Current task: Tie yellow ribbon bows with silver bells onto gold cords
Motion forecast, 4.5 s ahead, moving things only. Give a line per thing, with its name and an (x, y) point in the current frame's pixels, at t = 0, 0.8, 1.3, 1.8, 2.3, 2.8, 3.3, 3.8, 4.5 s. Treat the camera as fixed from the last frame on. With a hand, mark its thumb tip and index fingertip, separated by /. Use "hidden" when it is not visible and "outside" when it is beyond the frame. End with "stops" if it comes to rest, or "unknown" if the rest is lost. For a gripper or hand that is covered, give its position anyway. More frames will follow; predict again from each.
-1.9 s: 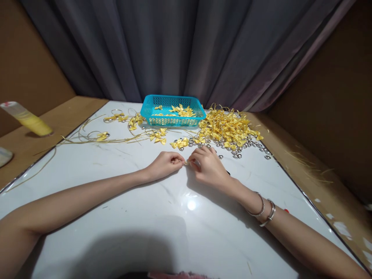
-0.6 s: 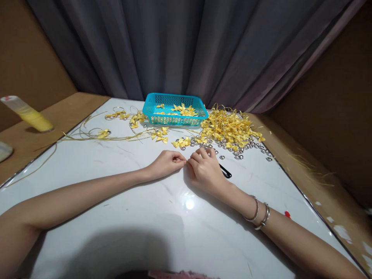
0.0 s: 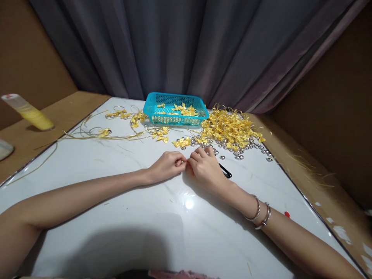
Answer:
right hand: (190, 163)/(191, 167) (191, 162)/(191, 164) (194, 161)/(192, 165) (192, 165)/(190, 167) (192, 167)/(191, 170) (194, 166)/(189, 170) (196, 166)/(195, 170) (198, 169)/(193, 169) (194, 167)/(191, 168)

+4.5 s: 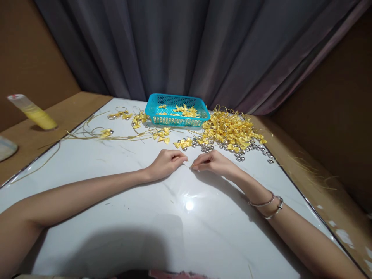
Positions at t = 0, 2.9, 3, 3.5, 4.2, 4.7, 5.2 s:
yellow ribbon bow: (165, 139) (165, 139) (165, 139) (165, 139) (165, 137) (167, 140) (177, 147)
short gold cord: (191, 167) hidden hidden hidden hidden hidden (180, 160)
small silver bell: (191, 169) hidden hidden hidden hidden hidden (179, 161)
left hand: (186, 158)/(187, 163) (189, 180)/(185, 183) (187, 186)/(182, 187) (190, 192)/(182, 195) (170, 133)/(171, 135) (163, 143)/(164, 148) (176, 147)/(178, 145)
right hand: (195, 168)/(192, 169) (223, 134)/(218, 153) (190, 155)/(198, 170) (174, 169)/(185, 176) (206, 131)/(209, 134) (200, 139)/(201, 134) (181, 154)/(179, 157)

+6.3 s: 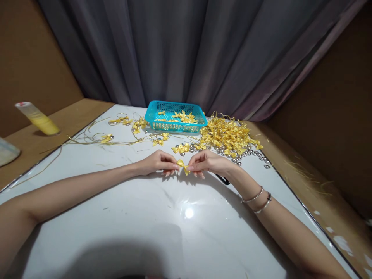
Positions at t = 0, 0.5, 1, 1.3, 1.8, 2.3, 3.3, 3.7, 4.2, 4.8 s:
left hand: (179, 168)/(177, 173) (185, 173)/(180, 183) (183, 167)/(181, 174) (184, 166)/(180, 175) (183, 164)/(177, 171) stops
right hand: (188, 170)/(190, 172) (187, 178)/(190, 179) (194, 162)/(187, 154) (186, 169)/(188, 173) (185, 171)/(188, 183) stops

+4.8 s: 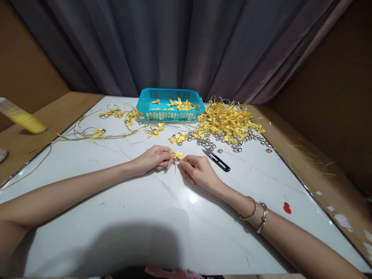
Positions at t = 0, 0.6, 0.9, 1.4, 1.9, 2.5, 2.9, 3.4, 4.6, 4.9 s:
right hand: (181, 163)/(185, 175) (183, 159)/(185, 171) (185, 161)/(186, 172) (182, 160)/(181, 167) (187, 165)/(178, 168) (185, 160)/(181, 166) (185, 159)/(179, 164) (184, 160)/(179, 164) (179, 162)/(177, 169) (180, 162)/(178, 170)

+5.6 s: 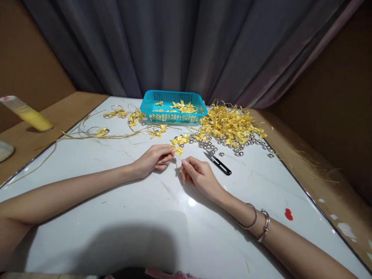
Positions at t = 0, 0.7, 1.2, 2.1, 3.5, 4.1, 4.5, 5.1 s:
right hand: (183, 160)/(182, 172) (184, 161)/(184, 172) (184, 163)/(183, 173) (182, 164)/(183, 178) (183, 162)/(175, 167) (184, 163)/(176, 166) (184, 163)/(179, 172) (183, 161)/(180, 169)

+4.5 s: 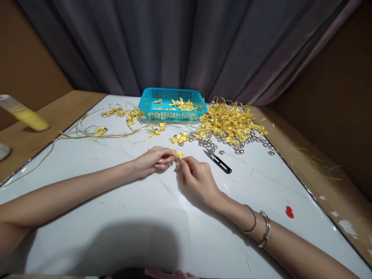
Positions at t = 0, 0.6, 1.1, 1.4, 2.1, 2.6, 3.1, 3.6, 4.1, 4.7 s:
yellow ribbon bow: (180, 155) (179, 153) (181, 150) (180, 150) (179, 155) (184, 154) (182, 167) (185, 175) stops
left hand: (176, 154)/(168, 160) (179, 154)/(172, 161) (181, 151)/(175, 160) (182, 152)/(173, 160) (181, 155)/(175, 164) (183, 158)/(184, 170) (181, 165)/(184, 177) (184, 172)/(185, 182) (184, 171)/(183, 183) (185, 170)/(182, 180)
right hand: (183, 162)/(178, 170) (183, 160)/(180, 168) (184, 157)/(181, 164) (185, 158)/(182, 166) (185, 154)/(187, 160) (181, 165)/(181, 169) (186, 159)/(187, 145) (182, 164)/(185, 148) (182, 158)/(186, 146) (182, 156)/(190, 151)

